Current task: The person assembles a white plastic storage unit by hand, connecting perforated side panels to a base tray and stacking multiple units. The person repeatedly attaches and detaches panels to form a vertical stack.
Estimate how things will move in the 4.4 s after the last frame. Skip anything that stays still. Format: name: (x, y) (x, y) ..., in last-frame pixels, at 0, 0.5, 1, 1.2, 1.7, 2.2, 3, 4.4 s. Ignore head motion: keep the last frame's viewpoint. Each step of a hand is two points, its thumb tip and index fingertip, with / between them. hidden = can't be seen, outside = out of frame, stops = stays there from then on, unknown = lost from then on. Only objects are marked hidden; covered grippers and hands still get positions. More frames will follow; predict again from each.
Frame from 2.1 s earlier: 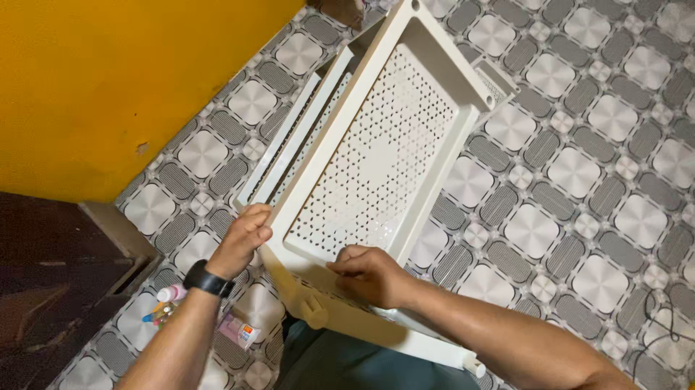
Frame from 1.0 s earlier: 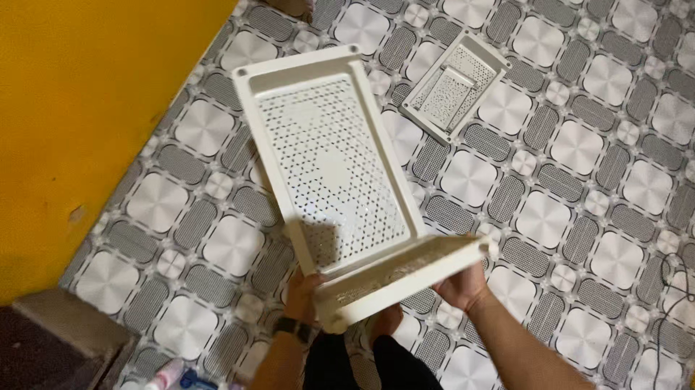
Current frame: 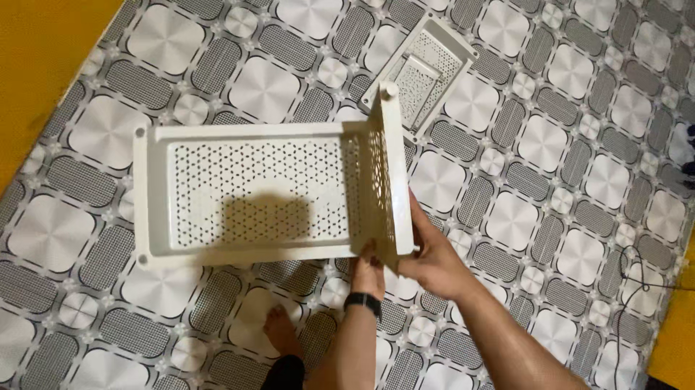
white plastic tiered storage rack: (277, 193) (285, 189) (294, 173) (305, 179) (287, 256) (292, 258) (296, 261) (300, 265)
left hand: (369, 242)/(368, 233) (374, 244)/(368, 239) (242, 267)/(219, 259) (266, 268)/(242, 259) (250, 251)/(217, 221) (241, 225)/(211, 188) (245, 215)/(237, 179) (281, 227)/(252, 183)
right hand: (400, 263)/(407, 191) (437, 229)/(444, 197) (353, 213)/(388, 196) (351, 207)/(380, 176) (341, 248)/(338, 203) (304, 193)/(303, 144) (270, 206)/(263, 168) (311, 166)/(331, 162)

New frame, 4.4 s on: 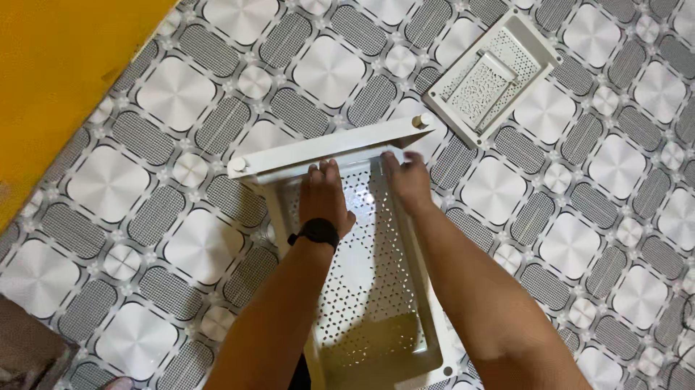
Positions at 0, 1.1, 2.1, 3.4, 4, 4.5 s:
left hand: (349, 213)/(330, 161) (319, 223)/(291, 184) (308, 223)/(288, 188) (327, 208)/(328, 166) (336, 195)/(331, 157) (352, 205)/(334, 154)
right hand: (389, 155)/(406, 155) (367, 178)/(379, 154) (274, 193)/(279, 158) (379, 194)/(398, 136) (414, 148)/(432, 117) (404, 111)/(410, 102)

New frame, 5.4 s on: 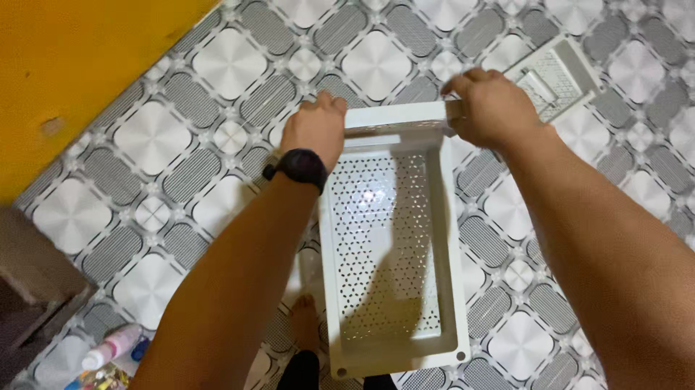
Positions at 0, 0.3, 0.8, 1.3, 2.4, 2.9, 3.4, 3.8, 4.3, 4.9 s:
left hand: (330, 122)/(332, 112) (329, 120)/(331, 113) (327, 121)/(331, 111) (352, 119)/(340, 104) (365, 142)/(359, 121) (353, 146)/(356, 125) (332, 140)/(342, 121) (354, 133)/(348, 111) (355, 117)/(353, 106) (345, 115)/(331, 72)
right hand: (452, 123)/(456, 96) (467, 105)/(471, 102) (455, 133)/(470, 121) (448, 141)/(446, 148) (345, 172)/(365, 137) (314, 178)/(327, 145) (325, 168)/(337, 134) (336, 169)/(344, 135) (388, 171)/(391, 134) (415, 170)/(430, 128)

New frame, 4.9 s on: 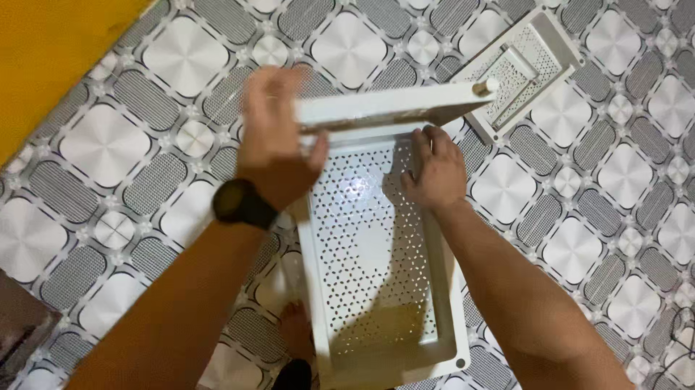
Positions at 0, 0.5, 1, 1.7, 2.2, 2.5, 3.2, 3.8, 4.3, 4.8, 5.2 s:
white plastic tiered storage rack: (375, 238) (371, 232) (399, 194) (458, 310) (439, 331) (436, 305) (446, 264) (439, 241) (439, 225) (422, 203) (412, 199)
left hand: (319, 132)/(297, 85) (301, 186)/(276, 162) (324, 247)/(322, 240) (286, 358)/(257, 318) (291, 307)/(272, 261) (280, 278)/(276, 248) (284, 266)/(276, 233) (284, 209)/(275, 173) (283, 197)/(274, 161) (346, 266)/(303, 217) (245, 245)/(250, 219)
right hand: (405, 174)/(418, 128) (430, 204)/(444, 196) (385, 202)/(393, 171) (493, 372)/(524, 332) outside outside (414, 384)/(421, 368) (414, 357)/(417, 344) (398, 344)/(419, 330) (399, 282)/(426, 261) (349, 283)/(361, 261)

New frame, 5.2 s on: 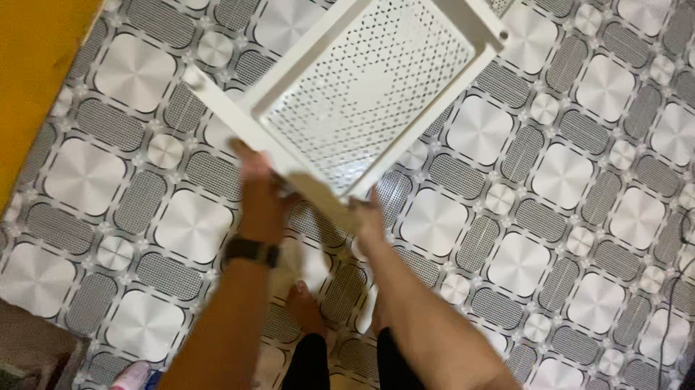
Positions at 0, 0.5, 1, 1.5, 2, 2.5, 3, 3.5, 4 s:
white plastic tiered storage rack: (358, 92) (412, 125) (460, 133) (446, 141) (454, 123) (448, 114) (441, 111) (458, 76) (472, 25)
left hand: (242, 156)/(246, 151) (413, 282)/(409, 245) (562, 283)/(546, 258) (566, 277)/(540, 254) (521, 245)/(515, 204) (530, 195)/(519, 177) (527, 182)/(513, 165) (527, 163)/(512, 150) (536, 57)/(500, 37)
right hand: (347, 201)/(355, 186) (448, 255)/(474, 254) (473, 247)/(481, 244) (480, 237)/(479, 233) (479, 229)/(466, 220) (526, 143)/(506, 162) (510, 133)/(505, 144) (526, 174)/(510, 185) (555, 90)/(550, 96)

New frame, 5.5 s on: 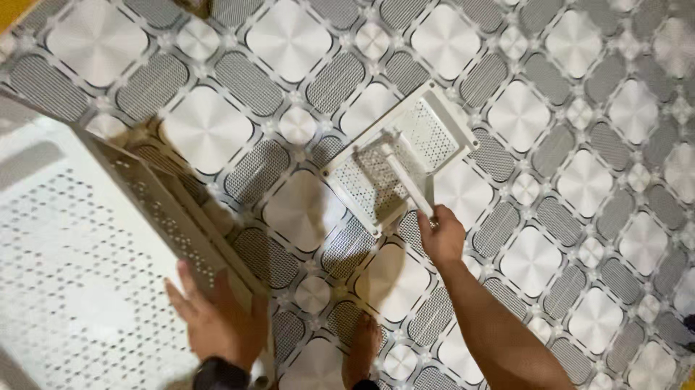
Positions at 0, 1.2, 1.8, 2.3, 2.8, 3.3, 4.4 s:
white plastic tiered storage rack: (92, 276) outside stops
white lattice side panel: (400, 182) (391, 302) outside outside outside outside outside
left hand: (260, 298)/(214, 273) outside/(270, 371) outside outside outside outside outside
right hand: (421, 213)/(430, 212) outside outside outside outside outside outside

